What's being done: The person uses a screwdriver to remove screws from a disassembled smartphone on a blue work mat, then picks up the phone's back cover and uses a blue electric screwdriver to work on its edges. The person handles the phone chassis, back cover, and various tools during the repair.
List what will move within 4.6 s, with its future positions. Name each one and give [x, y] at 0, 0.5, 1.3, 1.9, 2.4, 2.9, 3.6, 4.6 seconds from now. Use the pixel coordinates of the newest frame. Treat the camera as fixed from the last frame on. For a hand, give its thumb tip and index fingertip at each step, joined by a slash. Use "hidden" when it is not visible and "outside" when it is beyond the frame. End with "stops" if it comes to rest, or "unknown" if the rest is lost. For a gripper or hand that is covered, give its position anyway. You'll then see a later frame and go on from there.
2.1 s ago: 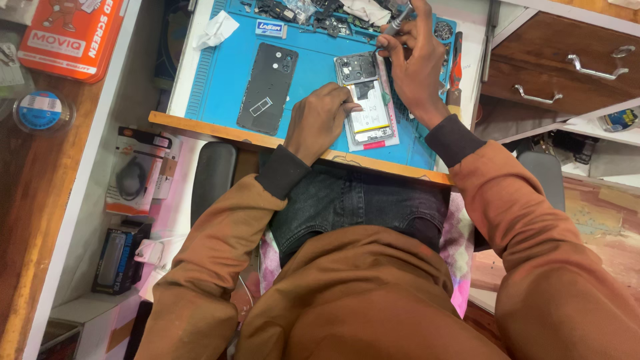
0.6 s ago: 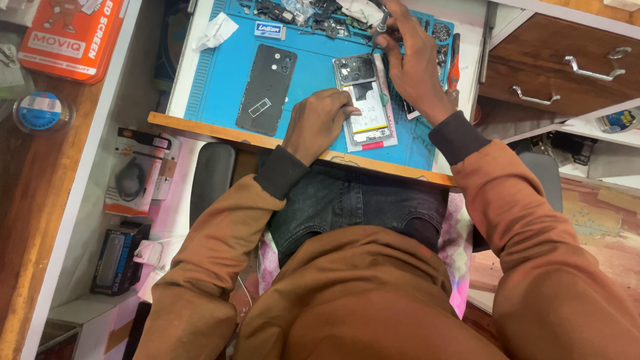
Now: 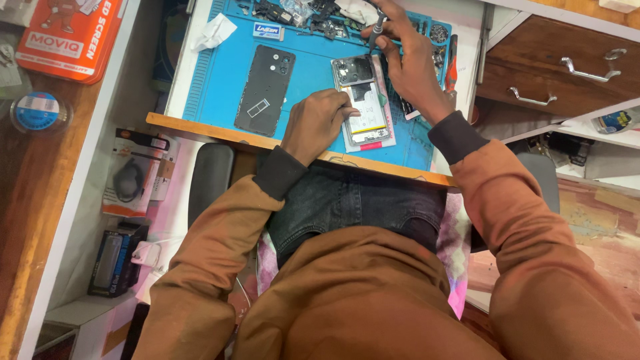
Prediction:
silver precision screwdriver: [377, 30] [376, 33] [386, 60] [380, 65] [383, 65] [383, 65] [391, 43] [363, 42]
left hand: [357, 112]/[345, 109] [356, 111]/[343, 110] [353, 94]/[344, 88] [353, 98]/[345, 90] [354, 97]/[346, 90] [350, 96]/[346, 92] [326, 75]/[323, 73] [336, 97]/[321, 99]
right hand: [379, 39]/[376, 5] [379, 37]/[372, 2] [386, 66]/[420, 21] [376, 74]/[408, 29] [380, 72]/[413, 27] [378, 77]/[409, 30] [390, 47]/[425, 9] [354, 48]/[382, 8]

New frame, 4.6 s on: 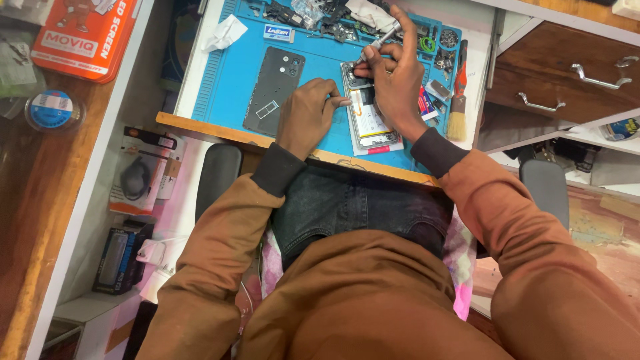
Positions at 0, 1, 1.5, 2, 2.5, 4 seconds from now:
silver precision screwdriver: [376, 44] [381, 45] [381, 45] [377, 48] [369, 53] [351, 56]
left hand: [348, 98]/[333, 101] [354, 111]/[337, 110] stops
right hand: [367, 49]/[396, 9] [376, 51]/[403, 9] [374, 51]/[401, 9] [372, 52]/[396, 11] [370, 59]/[383, 19] [353, 66]/[343, 31]

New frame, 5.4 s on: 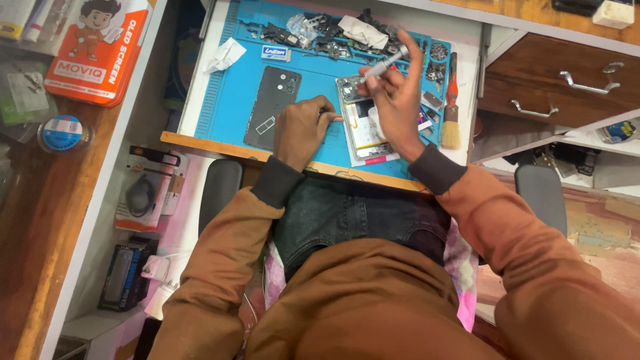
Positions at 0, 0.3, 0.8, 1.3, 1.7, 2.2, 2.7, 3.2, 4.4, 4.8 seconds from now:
silver precision screwdriver: [379, 68] [370, 94] [366, 93] [385, 83] [408, 63] stops
left hand: [340, 113]/[330, 112] [340, 114]/[333, 112] [343, 116]/[334, 114] [344, 117]/[334, 115] [349, 123]/[337, 119] [350, 127]/[339, 121] [350, 126]/[338, 122] [350, 126]/[338, 123] [354, 134]/[345, 120] [354, 134]/[345, 121]
right hand: [369, 75]/[403, 34] [364, 103]/[395, 62] [360, 101]/[390, 60] [378, 91]/[412, 51] [401, 66]/[435, 32] [394, 66]/[429, 30] [390, 66]/[426, 28] [394, 67]/[429, 29] [394, 67]/[427, 34] [396, 69]/[429, 36]

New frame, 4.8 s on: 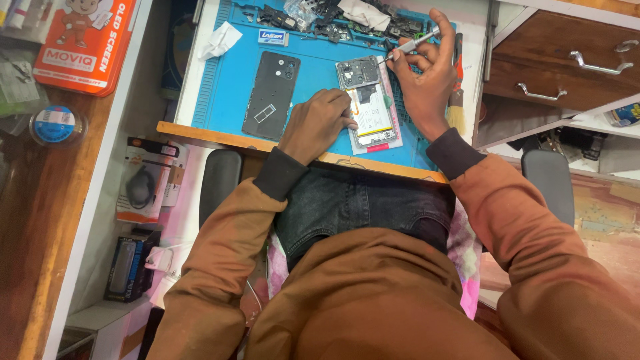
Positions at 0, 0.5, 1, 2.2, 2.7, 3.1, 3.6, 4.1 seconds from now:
silver precision screwdriver: [406, 47] [406, 49] [403, 49] [385, 45] stops
left hand: [354, 124]/[345, 110] [354, 124]/[343, 111] [361, 124]/[349, 116] [353, 111]/[336, 106] [355, 122]/[346, 108] stops
right hand: [398, 54]/[434, 18] [398, 60]/[434, 14] [397, 60]/[431, 17] [387, 51]/[380, 11] [387, 53]/[377, 16] [387, 55]/[375, 20] [382, 52]/[379, 18] [379, 58]/[376, 18]

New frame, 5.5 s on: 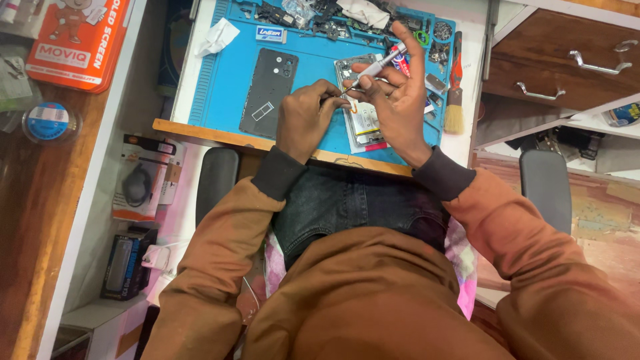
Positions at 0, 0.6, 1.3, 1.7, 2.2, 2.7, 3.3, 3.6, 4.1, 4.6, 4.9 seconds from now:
silver precision screwdriver: [373, 69] [372, 70] [375, 66] [367, 67] [370, 67] [382, 47] [389, 25] [386, 37] [387, 37] [380, 36] [363, 38]
left hand: [345, 100]/[337, 95] [344, 101]/[336, 94] [342, 98]/[335, 92] [342, 97]/[335, 90] [343, 99]/[335, 92] [338, 98]/[331, 95] [350, 108]/[332, 103] [351, 110]/[335, 106] [353, 111]/[336, 106] [354, 112]/[336, 108] [356, 121]/[340, 113]
right hand: [363, 79]/[400, 28] [361, 81]/[397, 30] [365, 76]/[402, 26] [356, 79]/[389, 26] [360, 76]/[394, 25] [372, 57]/[405, 11] [378, 30]/outside [375, 43]/[412, 6] [378, 42]/[414, 5] [372, 43]/[406, 3] [371, 44]/[361, 15]

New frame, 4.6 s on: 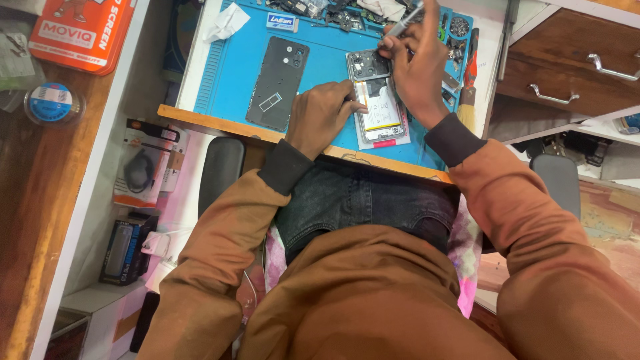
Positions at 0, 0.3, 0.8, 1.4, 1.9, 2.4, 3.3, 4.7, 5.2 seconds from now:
silver precision screwdriver: [398, 28] [381, 30] [380, 29] [372, 29] [410, 42] [398, 79] [447, 93] [433, 97] [434, 100]
left hand: [366, 107]/[348, 101] [368, 116]/[352, 107] [368, 116]/[354, 104] [368, 122]/[361, 98] [369, 111]/[359, 104] [370, 109]/[363, 100] [374, 137]/[369, 123] [383, 149]/[384, 124] [383, 148]/[383, 123]
right hand: [389, 35]/outside [388, 36]/[381, 5] [373, 42]/outside [380, 36]/[366, 5] [403, 49]/[443, 3] [391, 88]/[428, 41] [438, 94]/[466, 66] [422, 93]/[452, 65] [438, 86]/[453, 64]

